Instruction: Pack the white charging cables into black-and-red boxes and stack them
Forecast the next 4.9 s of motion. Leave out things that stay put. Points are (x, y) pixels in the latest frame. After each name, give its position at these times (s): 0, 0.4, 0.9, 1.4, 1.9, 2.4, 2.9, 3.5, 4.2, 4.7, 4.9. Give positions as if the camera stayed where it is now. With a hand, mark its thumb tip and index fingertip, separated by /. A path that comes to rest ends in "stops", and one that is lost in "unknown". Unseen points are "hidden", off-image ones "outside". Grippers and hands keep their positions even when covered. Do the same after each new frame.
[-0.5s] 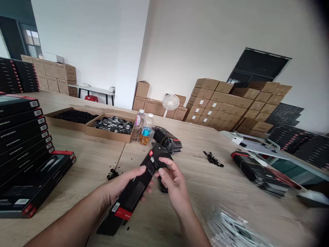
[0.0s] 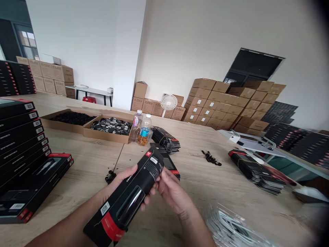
black-and-red cable box: (129, 197) (150, 199) (140, 196) (137, 206) (135, 212) (141, 215) (141, 211) (150, 194) (161, 196) (164, 195) (163, 192)
white cable in clear tray: (239, 226) (239, 226) (239, 226) (239, 226) (239, 226) (239, 226) (239, 226) (239, 226) (239, 226) (239, 226) (255, 244)
left hand: (140, 164)/(155, 185) (154, 176)/(152, 189) (144, 165)/(142, 164) (145, 165)/(145, 167) (149, 176)/(150, 178) (149, 179)/(152, 167) (148, 172)/(150, 172) (136, 158)/(135, 156) (134, 194)/(161, 172) (139, 197)/(154, 179) (137, 196)/(152, 178)
right hand: (163, 169)/(157, 170) (157, 166)/(153, 166) (152, 167)/(152, 160) (156, 166)/(153, 172) (157, 168)/(157, 173) (155, 172)/(157, 178) (159, 170)/(153, 173) (158, 179)/(156, 158) (182, 223)/(169, 185) outside/(251, 218) outside/(259, 225)

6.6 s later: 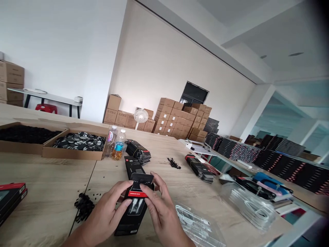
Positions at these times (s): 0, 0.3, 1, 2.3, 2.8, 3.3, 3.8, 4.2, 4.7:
black-and-red cable box: (134, 207) (134, 207) (135, 210) (138, 211) (47, 183) outside outside stops
black-and-red cable box: (134, 166) (134, 166) (134, 166) (134, 166) (136, 170) (140, 173) (116, 169) (98, 154) (103, 152)
left hand: (126, 197)/(133, 182) (126, 200)/(133, 186) (127, 198)/(132, 193) (129, 204)/(134, 186) (46, 201)/(54, 169) outside/(4, 191) (121, 175)/(124, 174) (106, 176)/(107, 171) (102, 174)/(104, 175)
right hand: (151, 197)/(140, 185) (148, 196)/(138, 192) (150, 200)/(154, 197) (148, 198)/(144, 193) (132, 175)/(136, 167) (138, 180)/(137, 174) (120, 192)/(116, 182) (101, 210)/(101, 208) (113, 186)/(113, 192)

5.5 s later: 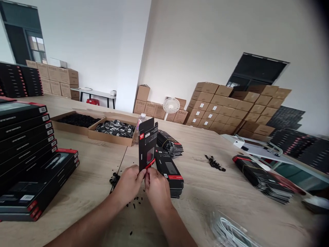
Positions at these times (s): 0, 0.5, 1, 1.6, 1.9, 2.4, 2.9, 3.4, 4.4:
black-and-red cable box: (148, 145) (142, 147) (137, 166) (133, 195) (133, 188) (151, 191) (139, 194) (141, 200) (138, 214)
left hand: (146, 169)/(145, 179) (145, 168)/(146, 175) (139, 162)/(147, 167) (146, 181)/(152, 184) (142, 168)/(150, 178) (152, 174)/(153, 185) (142, 164)/(140, 164) (141, 161)/(142, 160) (150, 178)/(152, 176)
right hand: (149, 173)/(146, 174) (145, 171)/(147, 173) (144, 171)/(142, 174) (162, 165)/(161, 166) (165, 165)/(161, 162) (158, 167)/(157, 165) (148, 171)/(146, 165) (149, 172)/(151, 162) (157, 169)/(156, 175)

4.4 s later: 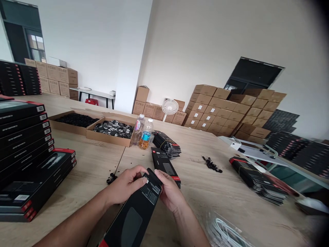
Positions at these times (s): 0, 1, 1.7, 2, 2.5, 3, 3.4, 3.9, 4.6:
black-and-red cable box: (135, 214) (141, 204) (156, 233) (166, 209) (170, 197) (170, 198) (167, 211) (169, 218) (177, 240)
white cable in clear tray: (226, 231) (226, 231) (226, 231) (266, 246) (202, 212) (169, 196) (169, 211) (172, 218) (178, 232)
left hand: (147, 179)/(149, 177) (142, 164)/(140, 164) (135, 217)/(167, 206) (140, 205)/(162, 189) (144, 198)/(157, 179) (163, 202)/(160, 175) (159, 194)/(171, 189) (158, 199)/(163, 189) (164, 198)/(175, 200)
right hand: (155, 169)/(154, 175) (155, 169)/(153, 158) outside/(251, 234) outside/(260, 230) (222, 237)/(207, 190) (183, 198)/(201, 177) (188, 207)/(180, 197) (187, 213)/(194, 217) (192, 216)/(184, 208)

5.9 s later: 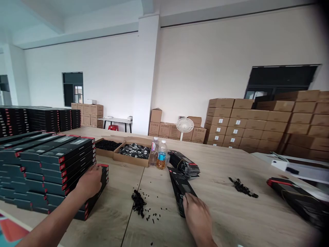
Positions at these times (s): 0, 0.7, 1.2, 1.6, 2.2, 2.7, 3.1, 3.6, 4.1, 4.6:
black-and-red cable box: (97, 177) (89, 181) stops
black-and-red cable box: (182, 187) (141, 161) (144, 161) (142, 159) (147, 160) (151, 161) (156, 163) (163, 163) (154, 177) (147, 202)
left hand: (100, 181)/(104, 172) (147, 174)/(146, 171) (147, 179)/(147, 176) (151, 180)/(150, 177) (150, 182)/(150, 179) (150, 184)/(151, 182) (155, 184)/(158, 187) (159, 184)/(161, 193) (154, 181)/(158, 184) (154, 180)/(162, 190)
right hand: (186, 196)/(184, 194) (156, 189)/(153, 191) (147, 202)/(144, 203) (155, 202)/(152, 200) (156, 201)/(152, 205) (157, 201)/(154, 203) (158, 188)/(158, 193) (158, 185)/(156, 187) (161, 180)/(159, 185) (164, 179)/(164, 173)

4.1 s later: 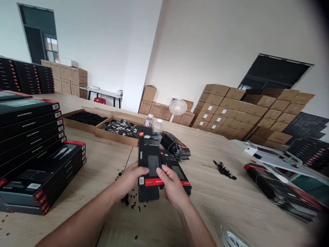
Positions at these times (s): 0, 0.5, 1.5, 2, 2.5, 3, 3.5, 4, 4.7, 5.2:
black-and-red cable box: (150, 163) (138, 196) (150, 185) (148, 197) (144, 206) (140, 211) (141, 216) (143, 216) (157, 204) (181, 242)
left hand: (149, 168)/(153, 171) (149, 167)/(158, 178) (151, 167)/(149, 177) (150, 167)/(142, 152) (149, 165)/(150, 168) (152, 174)/(155, 177) (154, 179)/(158, 181) (153, 178)/(155, 172) (149, 163)/(147, 163) (151, 225)/(184, 207)
right hand: (158, 167)/(153, 171) (162, 167)/(162, 158) (156, 169)/(152, 166) (155, 169)/(157, 158) (161, 164)/(155, 168) (158, 171)/(159, 169) (159, 173)/(159, 178) (158, 174)/(159, 178) (165, 170)/(160, 157) outside/(182, 221)

